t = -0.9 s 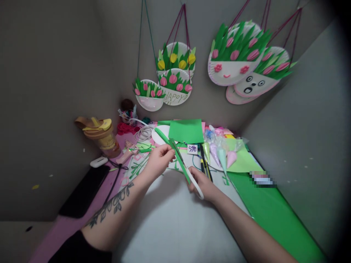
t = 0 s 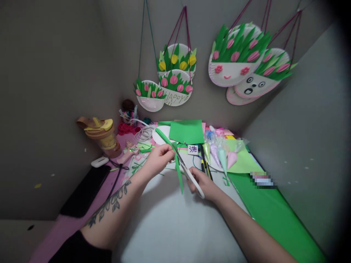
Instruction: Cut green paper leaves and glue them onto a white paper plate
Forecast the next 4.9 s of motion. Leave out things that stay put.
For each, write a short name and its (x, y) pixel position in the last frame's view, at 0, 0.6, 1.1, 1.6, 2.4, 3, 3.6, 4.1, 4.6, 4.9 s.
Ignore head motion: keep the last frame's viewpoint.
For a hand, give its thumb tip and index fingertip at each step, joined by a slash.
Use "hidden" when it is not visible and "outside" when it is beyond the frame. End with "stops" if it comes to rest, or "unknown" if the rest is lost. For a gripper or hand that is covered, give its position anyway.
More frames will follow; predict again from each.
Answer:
white scissors: (189, 173) (189, 173) (176, 185) (183, 185) stops
green paper leaf strip: (178, 167) (176, 171) (175, 158) (185, 171) (189, 172) (188, 169) (187, 164) (187, 166) (187, 166) (189, 164)
left hand: (174, 153)/(170, 159) (173, 156)/(169, 161) (172, 147)/(168, 150) (185, 158)/(178, 161) (192, 171)/(190, 175) (190, 171)/(189, 175) (191, 168)/(189, 172) (190, 163)/(188, 165) (190, 163)/(189, 164) (192, 168)/(192, 169)
right hand: (191, 188)/(190, 181) (190, 188)/(191, 180) (185, 188)/(182, 180) (188, 175)/(183, 176) (187, 174)/(186, 180) (186, 176)/(186, 179) (185, 177)/(184, 180) (184, 178)/(185, 181) (188, 178)/(188, 182) (187, 175)/(187, 177)

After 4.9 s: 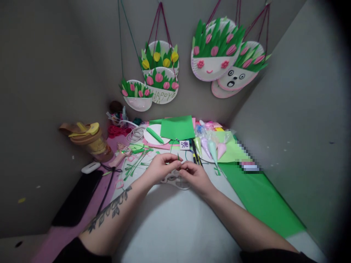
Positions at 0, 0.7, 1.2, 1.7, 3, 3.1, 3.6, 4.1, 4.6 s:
green paper leaf strip: (179, 160) (182, 175) (183, 179) (173, 162) (174, 155) (175, 155) (174, 157) (182, 149) (174, 161)
left hand: (181, 163)/(182, 164) (178, 162)/(175, 165) (180, 161)/(178, 164) (169, 151)/(164, 155) (181, 159)/(182, 165) (181, 159)/(182, 164) (178, 157)/(179, 160) (167, 146)/(166, 147) (179, 160)/(172, 166)
right hand: (178, 171)/(179, 172) (180, 171)/(184, 175) (180, 170)/(183, 174) (177, 173)/(182, 176) (180, 169)/(181, 172) (180, 169)/(180, 171) (187, 162)/(185, 164) (187, 162)/(190, 166) (177, 171)/(177, 174)

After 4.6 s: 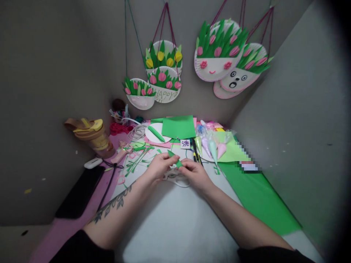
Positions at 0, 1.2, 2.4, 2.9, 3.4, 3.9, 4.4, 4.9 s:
green paper leaf strip: (175, 159) (178, 155) (159, 140) (167, 143) hidden hidden hidden hidden
dark green paper leaves: (156, 134) (156, 134) (148, 133) (165, 139) (157, 143) (137, 134) (121, 151) (117, 150)
pink hot glue gun: (120, 155) (120, 155) (120, 155) (120, 155) (120, 155) (120, 155) (120, 150) (124, 142)
left hand: (180, 157)/(173, 163) (159, 144)/(159, 150) (156, 148)/(157, 154) (159, 150)/(161, 146) (159, 150)/(162, 152) (140, 140)/(143, 142) (121, 157)/(117, 158) (118, 156)/(116, 151)
right hand: (178, 168)/(177, 171) (181, 164)/(182, 165) (148, 130)/(150, 129) (163, 144)/(166, 142) (160, 148)/(160, 148) (148, 143)/(147, 145) (146, 146)/(145, 147) (137, 136)/(136, 139)

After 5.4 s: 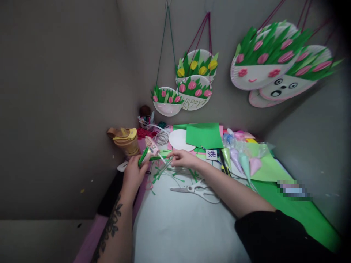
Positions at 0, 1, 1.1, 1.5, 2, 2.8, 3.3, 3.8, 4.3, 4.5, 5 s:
dark green paper leaves: (143, 156) (128, 158) (127, 158) (143, 159) (150, 150) (187, 148) (185, 147) (179, 144) (176, 141) (180, 144) (183, 147)
bunch of light and dark green paper leaves: (161, 156) (154, 157) (156, 152) (177, 143) (191, 154) (200, 167) (201, 161) (199, 164) (205, 162) (213, 159) (223, 163)
pink hot glue gun: (151, 148) (144, 147) (143, 148) (154, 160) (154, 154) stops
left hand: (147, 161)/(144, 157) (141, 162)/(139, 158) (141, 162)/(139, 158) (150, 165)/(148, 164) (152, 158)/(148, 157) (201, 157)/(193, 163) (194, 151)/(192, 157) (194, 150)/(190, 151) (191, 147)/(186, 153) (193, 153)/(188, 153) (192, 154)/(189, 152)
right hand: (169, 166)/(165, 161) (162, 160)/(162, 157) (163, 156)/(161, 155) (182, 149)/(181, 150) (193, 161)/(191, 161) (193, 171)/(193, 172) (197, 166)/(196, 168) (197, 171)/(195, 173) (205, 173)/(204, 176) (218, 176)/(215, 178) (229, 182)/(219, 184)

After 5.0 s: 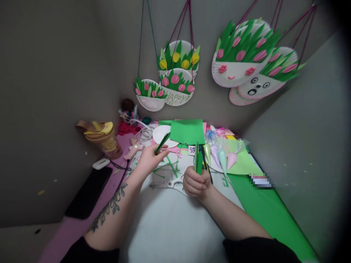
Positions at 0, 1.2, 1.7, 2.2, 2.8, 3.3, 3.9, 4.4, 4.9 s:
bunch of light and dark green paper leaves: (199, 159) (159, 150) (171, 157) (171, 166) (173, 166) (167, 158) (169, 165) (175, 174) (167, 171)
left hand: (169, 151)/(168, 148) (162, 142)/(164, 145) (181, 158)/(179, 162) (183, 168)/(181, 161) (182, 161)/(180, 166) (169, 147)/(173, 153) (168, 147)/(169, 150) (178, 155)/(177, 163) (163, 142)/(161, 149)
right hand: (202, 178)/(195, 180) (168, 173)/(169, 176) (183, 156)/(179, 152) (182, 157)/(181, 153) (186, 155)/(182, 154) (174, 159)/(172, 162) (174, 160)/(171, 164) (173, 163)/(163, 169) unknown

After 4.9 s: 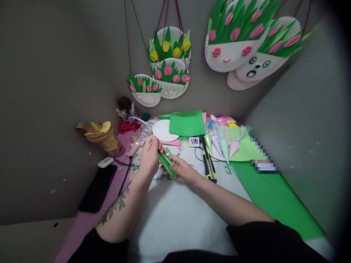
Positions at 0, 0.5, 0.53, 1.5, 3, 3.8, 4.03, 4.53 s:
bunch of light and dark green paper leaves: (166, 164) (177, 153) (177, 153) (160, 148) (172, 155) (171, 156) (172, 156) (175, 158)
left hand: (159, 135)/(158, 143) (179, 152)/(178, 150) (179, 152)/(178, 151) (163, 141)/(159, 138) (173, 147)/(172, 145) (171, 146)/(169, 146) (165, 143)/(173, 145) (173, 150)/(174, 148)

